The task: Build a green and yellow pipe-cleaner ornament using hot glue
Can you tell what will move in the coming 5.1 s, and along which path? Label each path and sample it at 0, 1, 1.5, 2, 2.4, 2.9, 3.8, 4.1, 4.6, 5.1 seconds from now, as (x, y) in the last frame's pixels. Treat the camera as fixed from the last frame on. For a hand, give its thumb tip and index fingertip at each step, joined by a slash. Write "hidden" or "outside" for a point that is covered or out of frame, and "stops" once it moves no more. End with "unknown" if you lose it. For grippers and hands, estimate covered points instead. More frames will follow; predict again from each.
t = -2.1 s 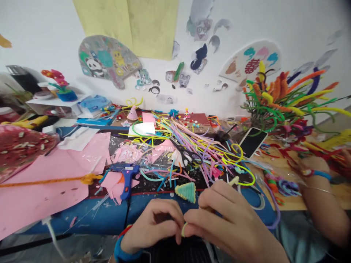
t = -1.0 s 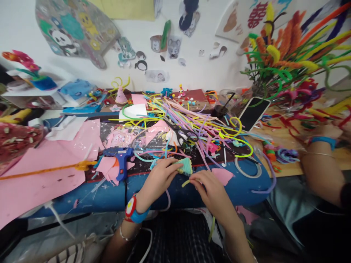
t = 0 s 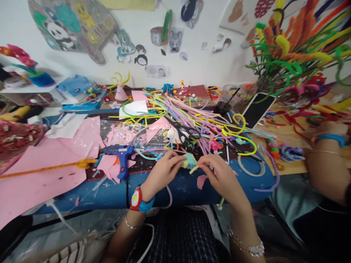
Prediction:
pale yellow pipe cleaner: (194, 169) (186, 165) (188, 164) (191, 174) (185, 180) (183, 174) (184, 173) (186, 175) (182, 173) (180, 182)
green triangular pipe-cleaner ornament: (189, 161) (185, 167) (186, 167) (178, 162) stops
left hand: (182, 162)/(188, 159) (180, 160)/(185, 162) (183, 162)/(185, 163) (173, 166)/(178, 164) (185, 176)/(187, 179) (184, 171)/(183, 175) (183, 168)/(186, 176) (183, 171)/(181, 177) (184, 171)/(180, 179) (183, 183)/(180, 188)
right hand: (200, 165)/(198, 167) (189, 165)/(190, 168) (191, 164)/(191, 168) (197, 169)/(195, 172) (191, 173)/(187, 176) (190, 174)/(185, 174) (190, 179)/(186, 179) (188, 179)/(186, 177) (191, 182)/(185, 180) (186, 187)/(184, 190)

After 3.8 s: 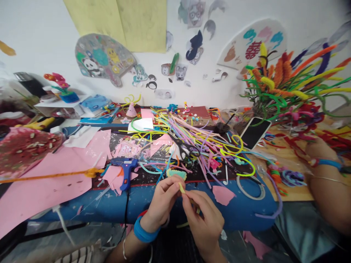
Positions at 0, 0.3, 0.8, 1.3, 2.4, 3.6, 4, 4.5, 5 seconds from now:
pale yellow pipe cleaner: (182, 188) (183, 191) (180, 189) (178, 197) (181, 204) (192, 242) (182, 256) (177, 238) (182, 235)
left hand: (181, 184)/(184, 191) (181, 186)/(179, 193) (182, 187)/(178, 195) (180, 198)/(178, 203) (180, 210)/(179, 203) (186, 244)/(186, 242) (189, 255)/(186, 256) (180, 231)/(176, 236) (187, 245)/(185, 239)
right hand: (187, 195)/(183, 195) (186, 195)/(184, 192) (188, 198)/(182, 195) (183, 203)/(181, 205) (187, 206)/(185, 209) (193, 244)/(184, 246) (189, 241)/(185, 246) (183, 246)/(175, 242) (188, 247)/(183, 250)

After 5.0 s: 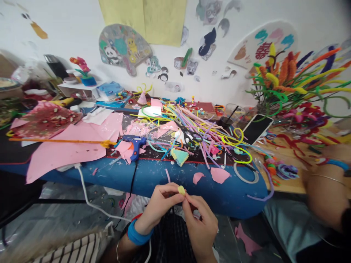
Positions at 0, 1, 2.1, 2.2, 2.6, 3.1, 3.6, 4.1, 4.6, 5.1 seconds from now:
pale yellow pipe cleaner: (182, 191) (179, 198) (176, 203) (175, 205) (175, 205) (176, 194) (174, 189) (174, 191) (172, 206) (174, 199)
left hand: (185, 196)/(184, 195) (182, 202)/(178, 206) (178, 194)/(177, 196) (177, 197)/(176, 199) (175, 197)/(174, 201) (180, 198)/(180, 199) (180, 191)/(179, 194) (179, 194)/(175, 202) (174, 211)/(173, 214) (179, 202)/(175, 206)
right hand: (186, 199)/(182, 199) (185, 204)/(180, 207) (177, 197)/(181, 208) (176, 198)/(181, 209) (176, 200)/(179, 212) (179, 196)/(177, 202) (178, 199)/(175, 199) (179, 201)/(174, 202) (176, 208)/(173, 209) (183, 202)/(179, 202)

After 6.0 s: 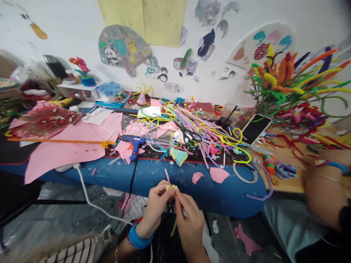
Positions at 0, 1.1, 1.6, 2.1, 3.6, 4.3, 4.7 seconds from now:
pale yellow pipe cleaner: (172, 188) (172, 188) (173, 199) (172, 201) (178, 192) stops
left hand: (175, 188)/(172, 199) (178, 188)/(171, 200) (179, 203)/(174, 209) (180, 207)/(177, 211) (179, 192)/(178, 192) (180, 192)/(178, 192) (177, 188)/(176, 189)
right hand: (178, 199)/(172, 192) (179, 197)/(176, 199) (184, 204)/(179, 205) (184, 205)/(179, 205) (178, 196)/(176, 198) (180, 197)/(179, 200) (179, 193)/(176, 192)

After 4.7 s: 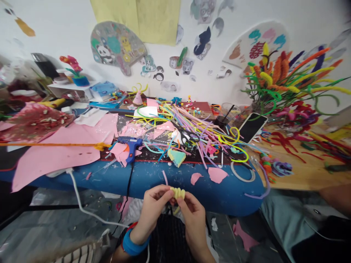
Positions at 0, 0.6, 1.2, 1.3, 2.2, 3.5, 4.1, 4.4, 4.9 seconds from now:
pale yellow pipe cleaner: (178, 193) (187, 174) (191, 160) (189, 158) (184, 157) (180, 163) (171, 149) (167, 130) (165, 132)
black scissors: (185, 135) (185, 135) (185, 135) (185, 135) (185, 135) (185, 135) (184, 137) (200, 132) (177, 172)
left hand: (175, 190)/(175, 192) (167, 158)/(181, 146) (177, 155)/(177, 152) (177, 156)/(178, 153) (177, 158)/(179, 153) (182, 163)/(182, 167) (175, 148)/(174, 160) (167, 132)/(169, 141) (166, 132)/(169, 138)
right hand: (178, 196)/(175, 194) (188, 175)/(185, 170) (195, 158)/(190, 159) (193, 157)/(189, 159) (188, 159)/(186, 154) (191, 162)/(187, 163) (185, 136)/(189, 137) (194, 142)/(193, 144) (183, 186)/(179, 178)

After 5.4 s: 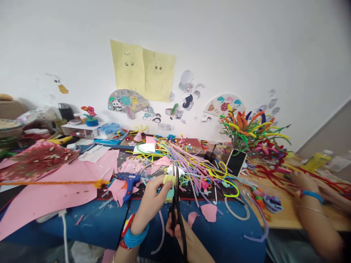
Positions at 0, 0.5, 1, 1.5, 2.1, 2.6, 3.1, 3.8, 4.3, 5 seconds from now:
pale yellow pipe cleaner: (169, 180) (171, 182) (174, 183) (177, 183) (178, 186) (179, 184) (182, 184) (182, 181) (180, 184) (178, 195)
black scissors: (177, 206) (178, 206) (181, 206) (181, 206) (185, 208) (186, 206) (189, 206) (193, 201) (190, 174) (191, 176)
left hand: (171, 180)/(169, 191) (174, 182)/(170, 196) (177, 184)/(172, 197) (178, 182)/(177, 191) (182, 185)/(181, 194) (183, 183)/(181, 193) (186, 183)/(183, 194) (188, 181)/(183, 193) (186, 181)/(183, 193) (185, 195)/(180, 209)
right hand: (170, 227)/(168, 231) (171, 227)/(171, 229) (174, 223)/(169, 223) (176, 224)/(165, 219) (182, 225)/(169, 216) (183, 221)/(172, 224) (185, 219)/(173, 217) (187, 212)/(178, 220) (190, 185)/(191, 181) (184, 195)/(182, 196)

